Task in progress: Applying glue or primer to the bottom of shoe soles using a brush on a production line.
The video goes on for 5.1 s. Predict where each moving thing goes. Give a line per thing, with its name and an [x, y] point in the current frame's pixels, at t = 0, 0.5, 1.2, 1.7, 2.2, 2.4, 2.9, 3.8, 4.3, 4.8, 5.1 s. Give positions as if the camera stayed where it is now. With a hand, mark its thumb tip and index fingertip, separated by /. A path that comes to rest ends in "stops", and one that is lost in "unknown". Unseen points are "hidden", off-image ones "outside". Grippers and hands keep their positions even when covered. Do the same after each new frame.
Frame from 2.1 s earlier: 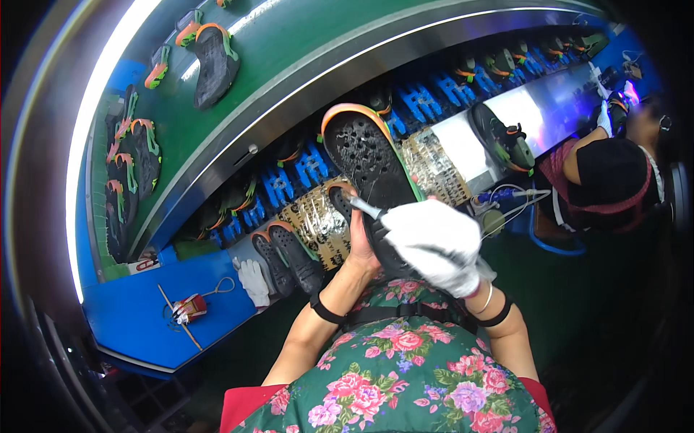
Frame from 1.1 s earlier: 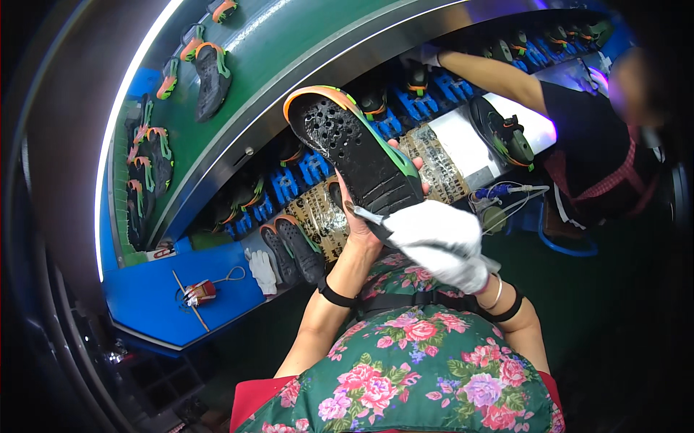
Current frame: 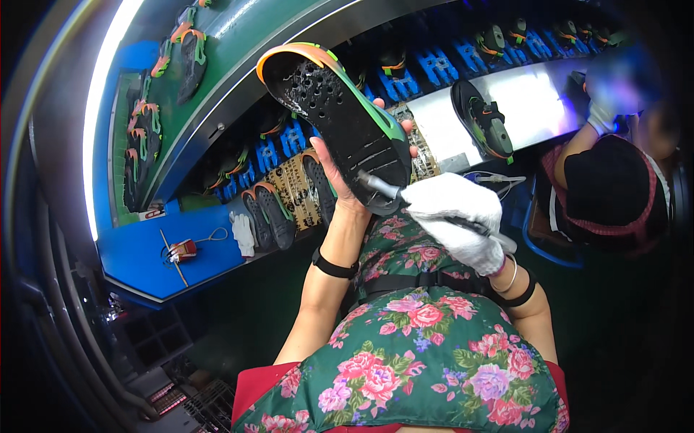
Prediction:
glue brush with hose: [393, 192] [374, 206] [392, 200] [387, 221] [419, 110] [413, 97] [375, 218] [391, 179] [418, 176] [455, 176] [473, 167]
black sole with orange and green trim: [343, 128] [356, 119] [419, 127] [419, 114] [403, 135] [398, 137] [343, 117] [214, 38] stops
black sole with orange and green trim: hidden hidden hidden hidden hidden hidden outside outside outside outside [307, 143]
left hand: [305, 139]/[369, 97] [315, 134]/[378, 101] [359, 130]/[398, 125] [365, 114]/[415, 109] [366, 126]/[415, 125] [360, 130]/[406, 127] [296, 119]/[357, 102] [235, 66]/[180, 69] outside outside [250, 89]/[256, 81]
right hand: [415, 222]/[410, 211] [394, 234]/[378, 229] [416, 238]/[407, 231] [415, 230]/[411, 223] [439, 134]/[428, 120] [430, 141]/[408, 129] [398, 215]/[395, 206] [409, 180]/[402, 166] [433, 180]/[428, 167] [470, 181]/[468, 169] [488, 174]/[493, 163]

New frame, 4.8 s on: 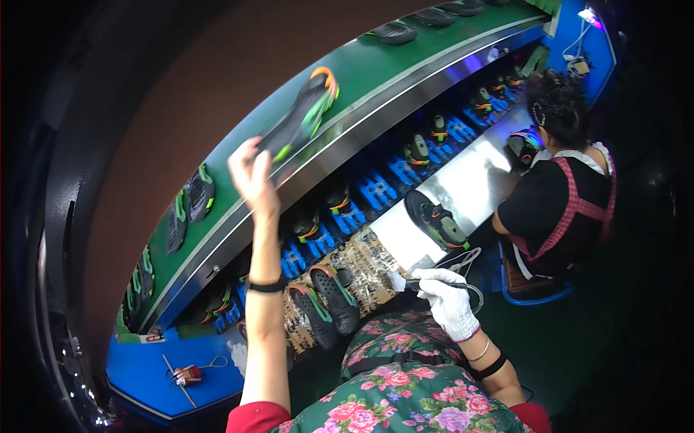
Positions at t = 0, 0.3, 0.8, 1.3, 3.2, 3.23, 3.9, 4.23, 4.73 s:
glue brush with hose: [412, 285] [420, 277] [351, 287] [318, 273] [303, 308] [306, 300] [314, 307] [330, 297] [348, 297]
black sole with orange and green trim: [295, 121] [290, 288] [358, 311] [332, 290] [308, 281] [305, 280] [295, 273] [302, 263] [312, 250]
left hand: [267, 154]/[256, 146] [236, 245]/[238, 237] [319, 292]/[377, 287] [293, 289]/[334, 268] [283, 292]/[335, 274] [277, 294]/[328, 273] [267, 283]/[326, 270] [267, 274]/[325, 250] [273, 266]/[333, 235]
right hand: [426, 284]/[422, 275] [434, 277]/[436, 268] [374, 290]/[363, 280] [345, 288]/[332, 277] [331, 321]/[315, 313] [332, 320]/[317, 312] [340, 326]/[324, 319] [354, 322]/[341, 310] [371, 316]/[362, 310]

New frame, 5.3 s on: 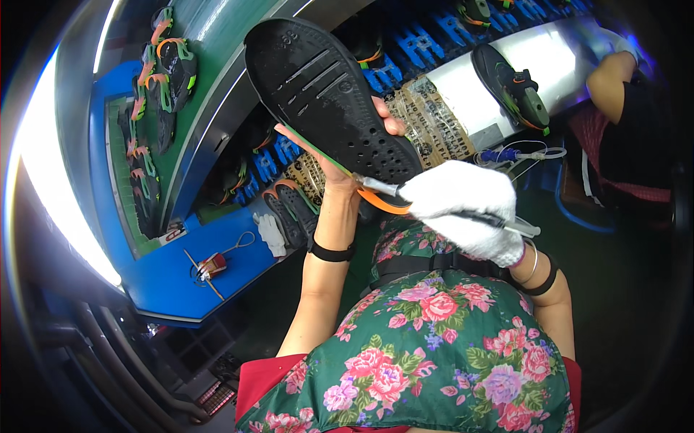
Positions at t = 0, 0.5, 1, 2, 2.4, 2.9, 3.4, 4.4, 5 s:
glue brush with hose: [393, 191] [396, 195] [400, 197] [413, 212] [401, 238] [408, 212] [400, 185] [358, 153] [360, 161]
black sole with orange and green trim: [331, 111] [328, 106] [338, 98] [413, 101] [434, 133] [394, 135] [398, 168] [393, 135] [367, 124]
left hand: [269, 135]/[357, 87] [263, 129]/[368, 92] [268, 123]/[378, 96] [311, 82]/[445, 86] [374, 89]/[451, 120] [341, 102]/[419, 121] [380, 172]/[401, 148] [360, 165]/[419, 146] [338, 151]/[397, 121]
right hand: [424, 216]/[421, 209] [424, 215]/[424, 210] [423, 228]/[418, 221] [441, 249]/[431, 244] [437, 256]/[420, 256] [432, 217]/[431, 214] [425, 204]/[415, 202] [404, 218]/[376, 188] [400, 211]/[378, 195]

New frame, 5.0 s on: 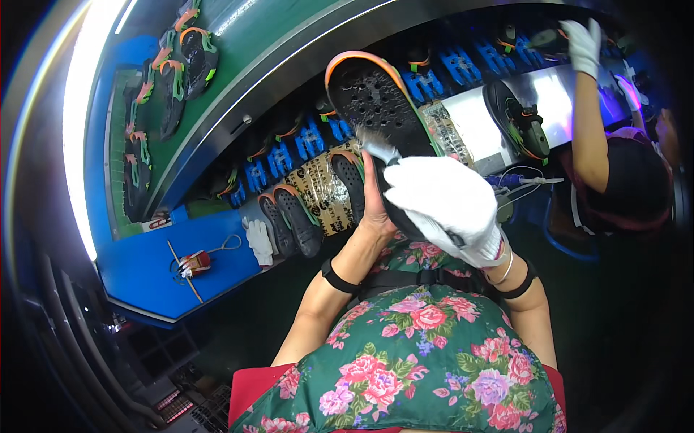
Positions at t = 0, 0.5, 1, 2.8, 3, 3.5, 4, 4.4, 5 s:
glue brush with hose: [388, 158] [401, 159] [390, 204] [426, 206] [421, 188] [433, 163] [480, 166] [441, 179] [453, 182]
black sole with orange and green trim: [388, 132] [369, 129] [366, 124] [467, 130] [458, 116] [431, 131] [341, 114] [235, 30] [235, 30]
left hand: [360, 152]/[413, 134] [337, 136]/[405, 108] [336, 130]/[405, 105] [417, 113]/[444, 119] [408, 110]/[436, 116] [394, 127]/[434, 131] [273, 143]/[366, 102] [208, 87]/[253, 53] [262, 39]/[201, 28]
right hand: [419, 209]/[404, 190] [424, 205]/[414, 193] [412, 240]/[401, 230] [449, 242]/[437, 231] [443, 225]/[435, 212] [458, 171]/[453, 164] [487, 186]/[491, 180] [456, 186]/[454, 169] [465, 187]/[462, 172]

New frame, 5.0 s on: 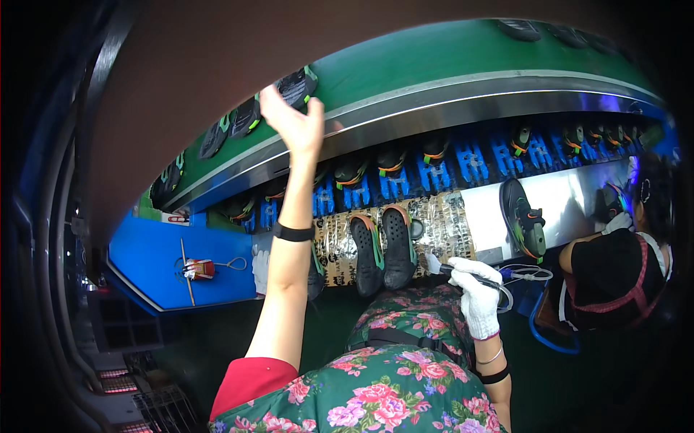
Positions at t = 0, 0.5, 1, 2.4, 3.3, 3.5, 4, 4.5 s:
glue brush with hose: [449, 270] [507, 278] [520, 269] [456, 180] [426, 234] [442, 224] [446, 237] [437, 259]
black sole with orange and green trim: [518, 29] [518, 29] [439, 79] [439, 235] [426, 221] [441, 216] [433, 215] [433, 202]
left hand: [321, 99]/[274, 70] [521, 66]/[509, 26] [368, 91]/[356, 74] [396, 217]/[449, 217] [397, 226]/[436, 214] [393, 210]/[453, 213] [379, 198]/[451, 209] [374, 186]/[452, 195]
right hand: [458, 276]/[459, 262] [513, 286]/[516, 275] [527, 278]/[530, 267] [458, 235]/[452, 209] [446, 269]/[443, 244] [449, 264]/[444, 247] [458, 277]/[453, 259] [447, 292]/[442, 280]

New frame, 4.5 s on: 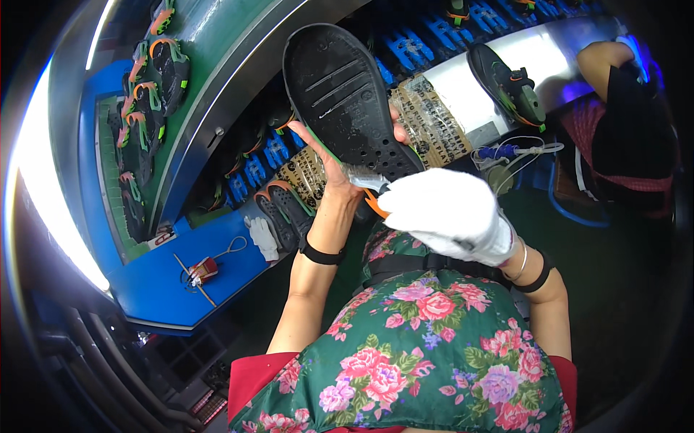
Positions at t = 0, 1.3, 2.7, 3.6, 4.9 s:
glue brush with hose: [380, 186] [405, 181] [423, 197] [411, 205] [448, 141]
black sole with orange and green trim: [349, 117] [338, 92] [375, 91] [434, 126] [415, 131]
left hand: [283, 128]/[381, 94] [261, 117]/[378, 67] [289, 92]/[404, 56] [373, 77]/[446, 104] [351, 158]/[413, 131]
right hand: [409, 221]/[391, 214] [436, 205]/[434, 198] [449, 213]/[450, 208] [443, 239]/[429, 236] [469, 180]/[472, 174]

